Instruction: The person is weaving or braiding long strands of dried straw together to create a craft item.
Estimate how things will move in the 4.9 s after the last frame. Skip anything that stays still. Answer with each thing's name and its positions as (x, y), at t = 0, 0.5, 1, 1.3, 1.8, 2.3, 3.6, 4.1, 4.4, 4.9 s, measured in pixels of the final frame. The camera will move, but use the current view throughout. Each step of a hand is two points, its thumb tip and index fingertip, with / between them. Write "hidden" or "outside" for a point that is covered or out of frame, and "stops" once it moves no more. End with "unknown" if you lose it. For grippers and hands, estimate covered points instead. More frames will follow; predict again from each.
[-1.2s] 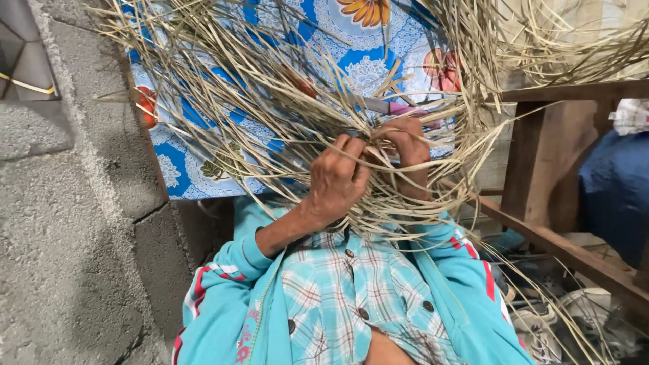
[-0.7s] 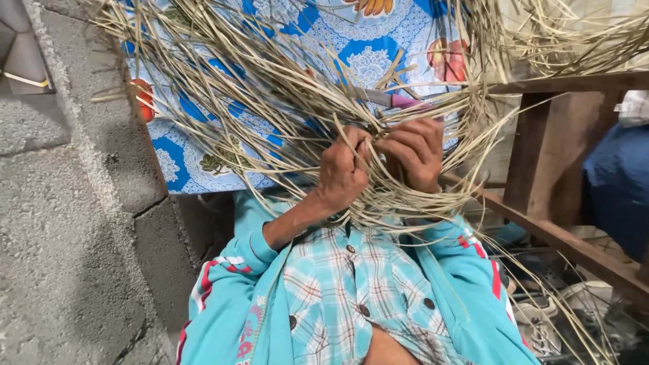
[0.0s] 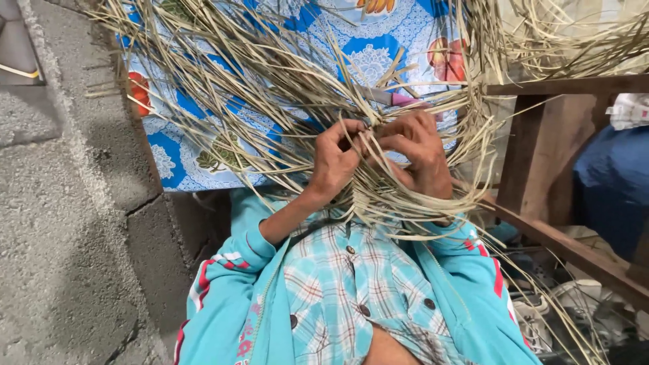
partly woven dried straw braid with long loose strands: (368, 150) (368, 146) (367, 147) (365, 149) (372, 149) (371, 146) (374, 153) (374, 154) (377, 158) (378, 159)
left hand: (367, 132)/(367, 131) (370, 130)/(367, 125) (364, 131)/(365, 126) (363, 130)/(372, 125) (378, 137)/(377, 120) (310, 91)/(314, 88) (368, 140)/(364, 143) (360, 145)/(370, 147) (368, 145)/(378, 145) (374, 146)/(378, 146)
right hand: (370, 161)/(378, 151) (454, 120)/(443, 113) (368, 130)/(364, 119) (366, 135)/(369, 125) (449, 186)/(445, 190) (387, 146)/(396, 121) (389, 147)/(394, 131) (377, 145)/(373, 135) (384, 157)/(383, 153) (389, 153)/(385, 149)

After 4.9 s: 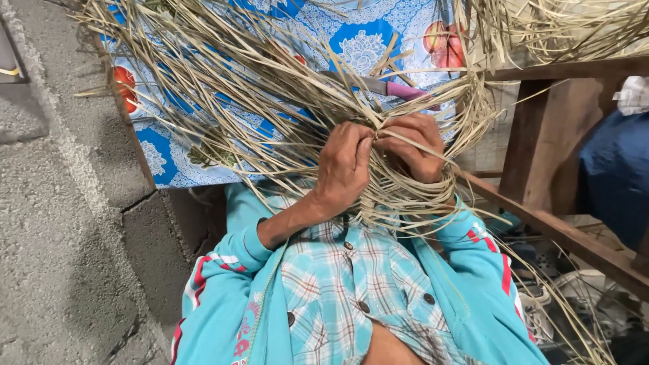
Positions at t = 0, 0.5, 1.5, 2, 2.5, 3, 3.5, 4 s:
left hand: (368, 139)/(373, 139) (366, 131)/(377, 135) (374, 134)/(379, 140) (375, 133)/(373, 140) (378, 133)/(374, 147) (382, 149)/(381, 153) (386, 152)/(383, 158) (391, 150)/(388, 156)
right hand: (382, 146)/(378, 141) (376, 132)/(376, 129) (387, 187)/(391, 167) (395, 127)/(392, 117) (388, 151)/(391, 150) (382, 144)/(384, 138) (384, 153)/(390, 145) (401, 151)/(405, 152)

